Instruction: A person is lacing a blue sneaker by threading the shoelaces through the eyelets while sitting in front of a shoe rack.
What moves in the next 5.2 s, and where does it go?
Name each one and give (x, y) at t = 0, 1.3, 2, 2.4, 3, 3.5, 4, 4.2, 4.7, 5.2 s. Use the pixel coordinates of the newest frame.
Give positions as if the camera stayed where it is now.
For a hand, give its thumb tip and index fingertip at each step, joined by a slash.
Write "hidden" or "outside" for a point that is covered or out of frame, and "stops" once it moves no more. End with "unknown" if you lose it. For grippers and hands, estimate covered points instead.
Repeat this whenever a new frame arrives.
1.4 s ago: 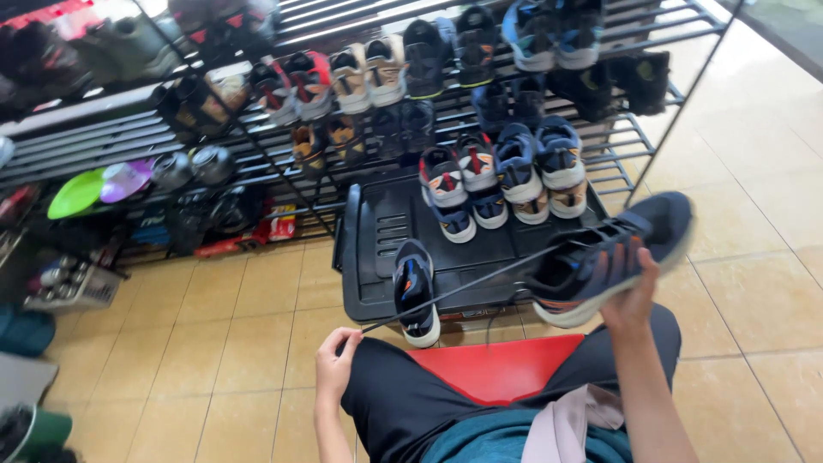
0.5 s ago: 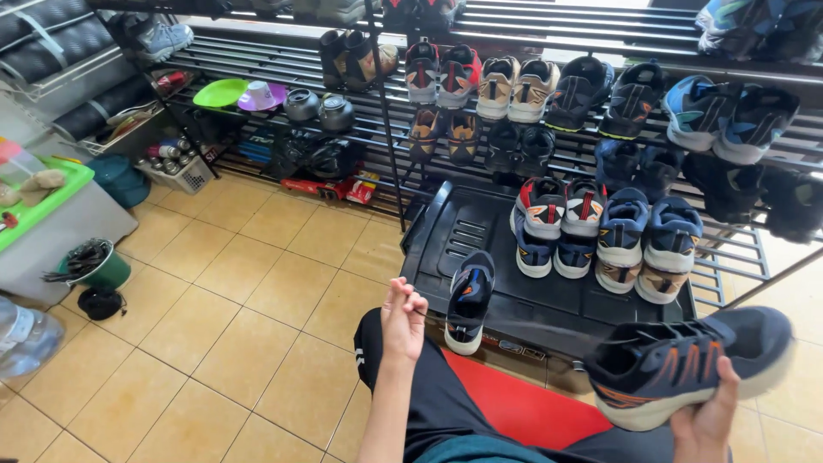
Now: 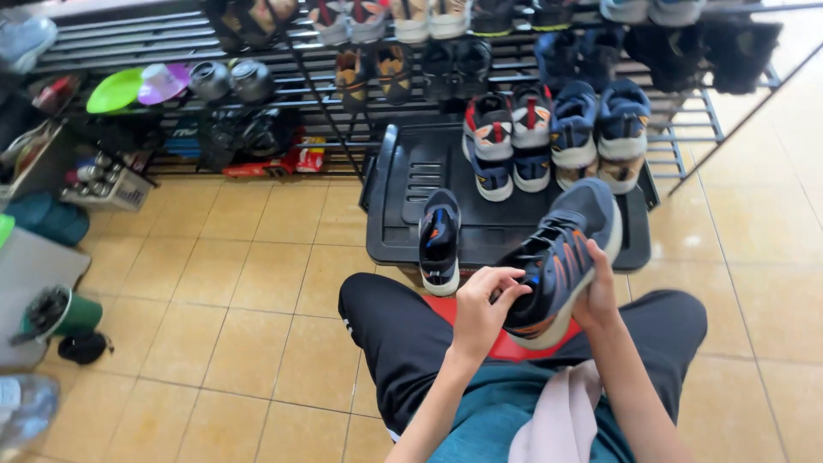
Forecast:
blue sneaker with orange stripes: (562, 264) (551, 271) (561, 266) (583, 264) (604, 268) (598, 261) (576, 160) (586, 150) (579, 175) (555, 210)
black shoelace: (545, 240) (526, 256) (532, 255) (534, 262) (511, 267) (524, 271) (525, 182) (538, 168) (571, 173) (549, 200)
left hand: (530, 285)/(525, 271) (513, 293)/(514, 264) (508, 279)/(509, 279) (441, 266)/(438, 266) (350, 274)/(348, 277) (327, 284)/(313, 282) (510, 246)/(510, 237) (525, 245)/(520, 246) (528, 247)/(538, 245) (524, 251)/(516, 246)
right hand: (590, 235)/(565, 233) (562, 248)/(541, 254) (564, 246)/(567, 251) (595, 244)/(591, 246) (628, 252)/(618, 243) (621, 246)/(625, 235) (573, 180)/(598, 147) (594, 165)/(599, 135) (614, 169)/(574, 164) (579, 172)/(568, 193)

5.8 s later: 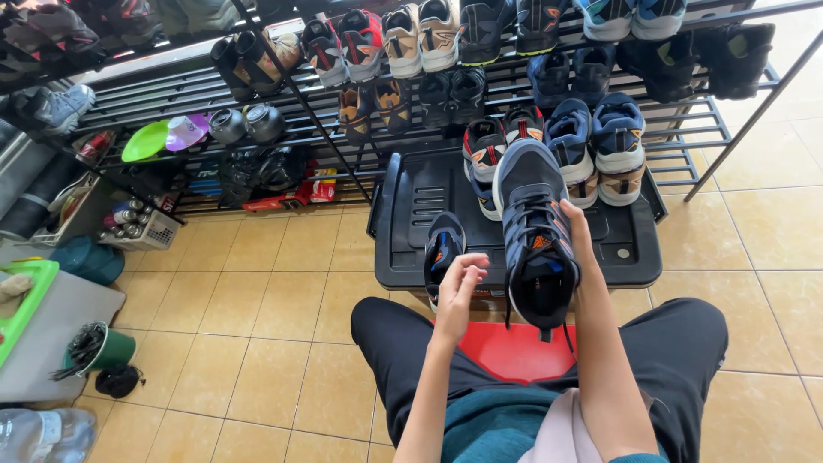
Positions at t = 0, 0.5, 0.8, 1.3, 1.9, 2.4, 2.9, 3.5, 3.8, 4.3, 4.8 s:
blue sneaker with orange stripes: (536, 238) (503, 257) (517, 287) (515, 287) (515, 287) (515, 287) (515, 289) (519, 284) (518, 283) (518, 286) (521, 290)
black shoelace: (531, 228) (495, 240) (512, 267) (517, 270) (512, 278) (513, 276) (514, 273) (515, 268) (514, 267) (518, 274) (542, 278)
left hand: (473, 267)/(487, 260) (472, 267)/(486, 264) (498, 289)/(497, 284) (493, 293)/(495, 292) (514, 328)/(516, 323) (486, 319)/(497, 316) (489, 330)/(503, 319) (466, 316)/(473, 304) (470, 293)/(481, 282) (493, 284)/(517, 260) (494, 296)/(528, 264)
right hand: (556, 197)/(541, 205) (512, 217)/(514, 224) (527, 258)/(528, 273) (539, 268)/(544, 279) (528, 288)/(526, 306) (513, 301)/(523, 305) (512, 294)/(517, 297) (503, 298)/(513, 292) (502, 299)/(511, 293) (529, 303)/(528, 298) (592, 294)/(586, 302)

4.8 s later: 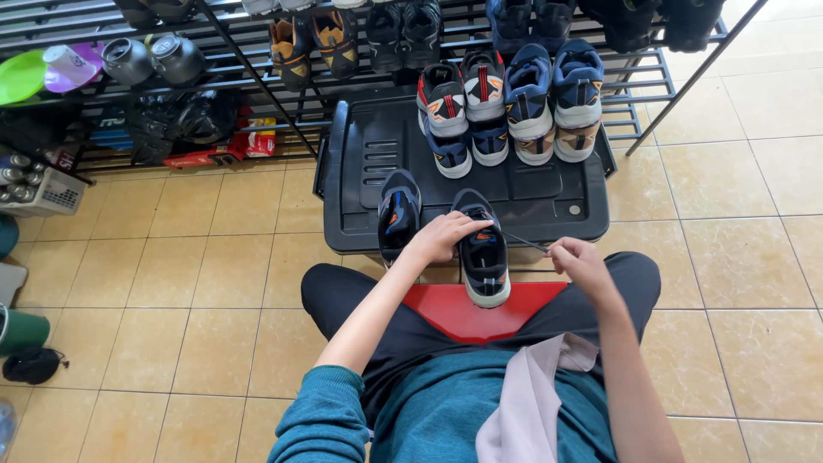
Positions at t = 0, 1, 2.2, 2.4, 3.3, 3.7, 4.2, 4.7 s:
black shoelace: (504, 235) (482, 215) (482, 211) (478, 211) (505, 210) (506, 216) (500, 221) (504, 205)
left hand: (455, 255)/(490, 222) (465, 263)/(462, 251) (460, 189)/(464, 173) (455, 220)/(460, 207) (503, 216)/(501, 224) (500, 217)/(496, 230) (496, 218)/(492, 229) (489, 214)/(491, 226)
right hand: (553, 251)/(547, 259) (519, 180)/(521, 178) (540, 229)/(536, 225) (521, 232)/(501, 189) (532, 194)/(538, 202) (543, 235)/(539, 215) (507, 226)/(507, 222) (529, 182)/(540, 202)

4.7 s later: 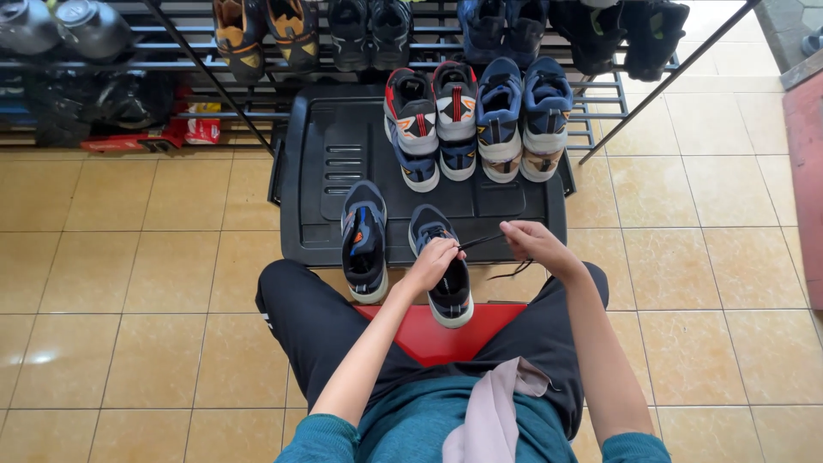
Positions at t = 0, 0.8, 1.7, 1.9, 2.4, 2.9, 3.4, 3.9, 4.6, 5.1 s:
black shoelace: (476, 242) (448, 245) (456, 248) (452, 248) (452, 238) (440, 228) stops
left hand: (459, 247)/(460, 259) (444, 226)/(449, 228) (451, 265)/(439, 268) (442, 261)/(429, 266) (432, 244)/(440, 246) (441, 238)/(446, 236) (445, 239)/(444, 236) (444, 237)/(439, 233) (436, 232)/(441, 226) (438, 234)/(436, 233)
right hand: (502, 224)/(513, 245) (468, 266)/(475, 277) (472, 258)/(479, 274) (465, 254)/(477, 269) (459, 234)/(483, 244) (442, 223)/(443, 237) (449, 235)/(439, 242) (441, 243)/(441, 245) stops

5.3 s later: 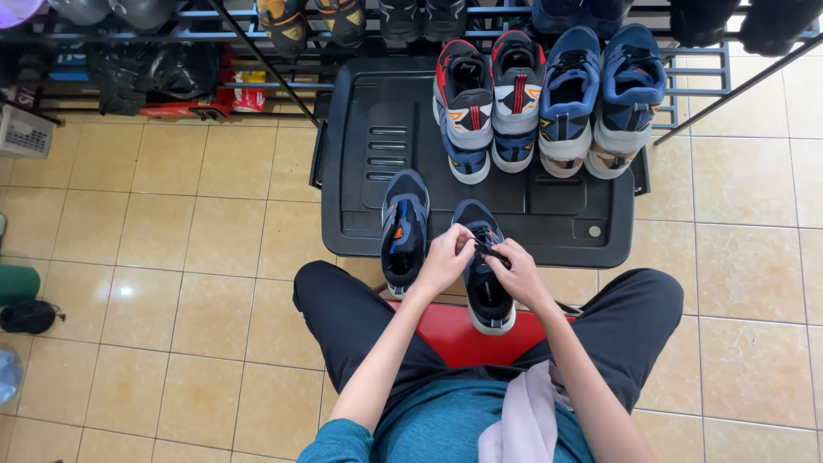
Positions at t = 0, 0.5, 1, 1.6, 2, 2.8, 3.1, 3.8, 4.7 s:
black shoelace: (484, 247) (482, 245) (486, 245) (483, 248) (479, 248) (477, 244) (477, 243) (467, 244) (470, 245)
left hand: (474, 243)/(473, 242) (470, 240)/(469, 231) (479, 240)/(481, 230) (484, 242)/(487, 237) (471, 238)/(472, 241) (464, 239)/(463, 215) (460, 230)/(466, 210) (447, 230)/(446, 230) (448, 234)/(449, 226)
right hand: (486, 257)/(484, 256) (487, 260)/(487, 262) (485, 266)/(486, 248) (475, 266)/(482, 264) (470, 268)/(483, 267) (471, 263)/(486, 267) (474, 263)/(489, 266) (478, 259)/(478, 264) (490, 263)/(484, 250)

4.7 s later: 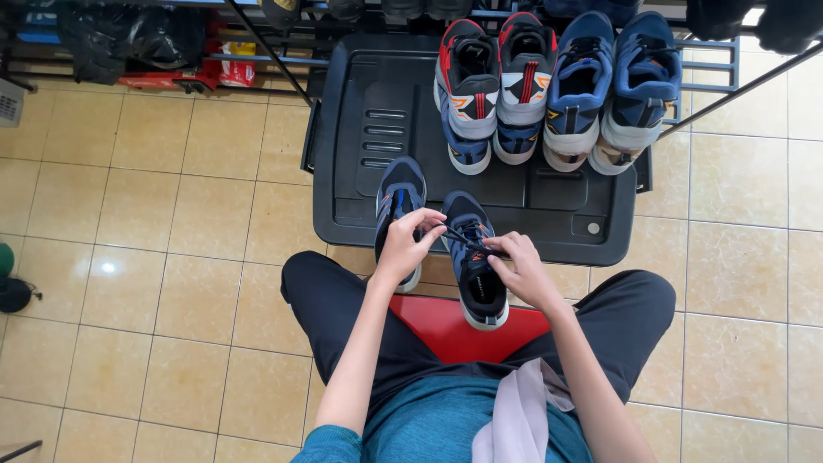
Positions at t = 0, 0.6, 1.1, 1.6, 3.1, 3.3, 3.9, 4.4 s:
black shoelace: (468, 240) (479, 249) (486, 258) (478, 256) (479, 249) stops
left hand: (446, 228)/(447, 220) (480, 260)/(478, 233) (475, 278)/(472, 266) (467, 265)/(472, 265) (475, 259)/(479, 260) (472, 256)/(478, 255) (476, 253)/(481, 253) (481, 258)/(482, 254)
right hand: (488, 260)/(483, 245) (483, 265)/(479, 254) (493, 269)/(493, 261) (487, 270)/(488, 270) (489, 265)/(492, 268) (488, 262)/(503, 270) (492, 263)/(502, 259) (498, 268)/(500, 249)

